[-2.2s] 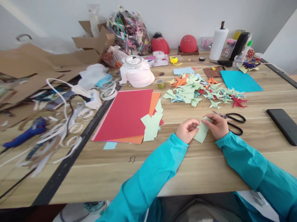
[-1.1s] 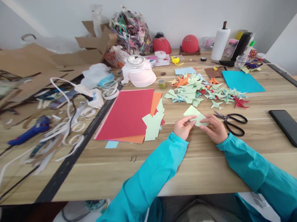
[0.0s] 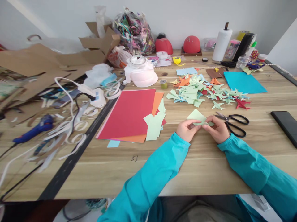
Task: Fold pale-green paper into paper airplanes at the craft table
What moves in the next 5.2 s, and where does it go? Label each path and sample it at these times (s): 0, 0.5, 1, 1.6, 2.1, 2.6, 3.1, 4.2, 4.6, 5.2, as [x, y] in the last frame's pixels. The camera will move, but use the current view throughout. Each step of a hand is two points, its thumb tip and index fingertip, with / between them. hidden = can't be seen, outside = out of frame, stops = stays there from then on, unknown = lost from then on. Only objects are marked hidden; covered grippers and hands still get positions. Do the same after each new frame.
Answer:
left hand: [203, 126]/[201, 123] [204, 126]/[200, 117] [202, 123]/[197, 114] [203, 124]/[202, 121] [203, 124]/[200, 122] [200, 122]/[200, 121] [202, 123]/[198, 121] [205, 124]/[202, 130] stops
right hand: [203, 125]/[205, 125] [204, 123]/[205, 115] [203, 123]/[205, 122] [204, 123]/[206, 121] [203, 124]/[203, 124] [203, 124]/[204, 125] stops

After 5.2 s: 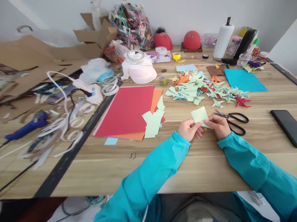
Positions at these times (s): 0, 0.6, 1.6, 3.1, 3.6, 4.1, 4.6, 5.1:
right hand: [205, 121]/[205, 123] [205, 121]/[206, 122] [203, 124]/[205, 126] [204, 122]/[209, 130] [205, 118]/[205, 128] [201, 118]/[202, 129] [202, 119]/[207, 128] [202, 118]/[205, 128]

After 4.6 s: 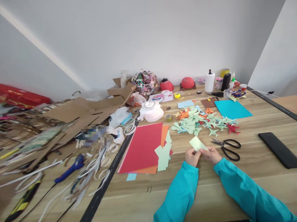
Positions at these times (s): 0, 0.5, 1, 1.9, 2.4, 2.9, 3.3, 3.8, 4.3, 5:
pale-green paper: [198, 144] [198, 143] [197, 142] [198, 144] [198, 143] [196, 142] [196, 141] [196, 141] [190, 137] [198, 144]
left hand: [202, 149]/[199, 156] [202, 148]/[199, 156] [197, 144]/[199, 151] [201, 148]/[199, 153] [198, 145]/[199, 154] [195, 143]/[197, 153] [194, 143]/[196, 151] [195, 144]/[196, 148] [187, 141]/[189, 142] [196, 145]/[192, 139]
right hand: [201, 149]/[207, 156] [201, 149]/[205, 156] [201, 147]/[207, 159] [199, 153]/[200, 158] [199, 151]/[203, 159] [200, 150]/[206, 160] [201, 149]/[207, 159] [201, 148]/[207, 158] [202, 146]/[207, 157] [202, 153]/[198, 147]

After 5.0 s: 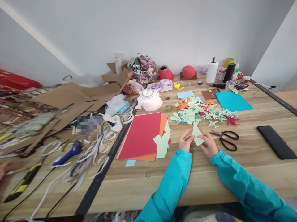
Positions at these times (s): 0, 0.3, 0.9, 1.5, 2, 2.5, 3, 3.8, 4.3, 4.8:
left hand: [195, 136]/[191, 130] [196, 135]/[195, 133] [196, 135]/[196, 134] [201, 140]/[199, 137] [199, 137]/[197, 132] [202, 140]/[200, 137] [202, 140]/[201, 137] [202, 140]/[201, 137] [202, 140]/[201, 140] [204, 142]/[204, 148]
right hand: [201, 143]/[197, 138] [201, 144]/[198, 141] [199, 143]/[201, 142] [201, 138]/[203, 135] [202, 137]/[203, 138] [201, 137]/[203, 139] [202, 138]/[203, 139] [204, 135]/[205, 138] [203, 137]/[204, 139] [201, 140]/[202, 143]

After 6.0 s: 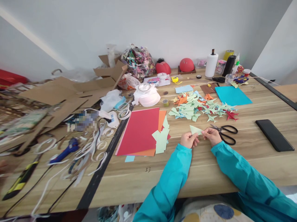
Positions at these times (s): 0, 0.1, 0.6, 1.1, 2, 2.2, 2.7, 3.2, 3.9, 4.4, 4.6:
left hand: [199, 133]/[199, 138] [199, 133]/[199, 139] [200, 134]/[199, 139] [203, 136]/[200, 143] [202, 134]/[201, 139] [201, 135]/[201, 138] [202, 134]/[201, 139] [202, 135]/[200, 138] [193, 131]/[193, 135] [203, 137]/[200, 141] [204, 138]/[200, 142]

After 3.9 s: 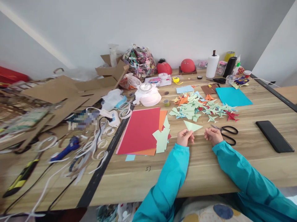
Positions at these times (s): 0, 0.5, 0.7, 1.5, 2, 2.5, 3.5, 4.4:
pale-green paper: [192, 126] [197, 132] [198, 132] [200, 130] [203, 132] [203, 132] [200, 131] [200, 131]
left hand: [194, 130]/[193, 135] [204, 137]/[201, 141] [204, 138]/[201, 142] [197, 131]/[195, 139] [194, 130]/[196, 136] [198, 131]/[197, 137] [197, 130]/[195, 137] [200, 133]/[194, 140]
right hand: [205, 129]/[205, 135] [203, 130]/[203, 138] [205, 128]/[205, 136] [198, 137]/[198, 140] [200, 135]/[199, 134] [199, 137]/[199, 137] [199, 138]/[199, 137] [198, 139]/[201, 142]

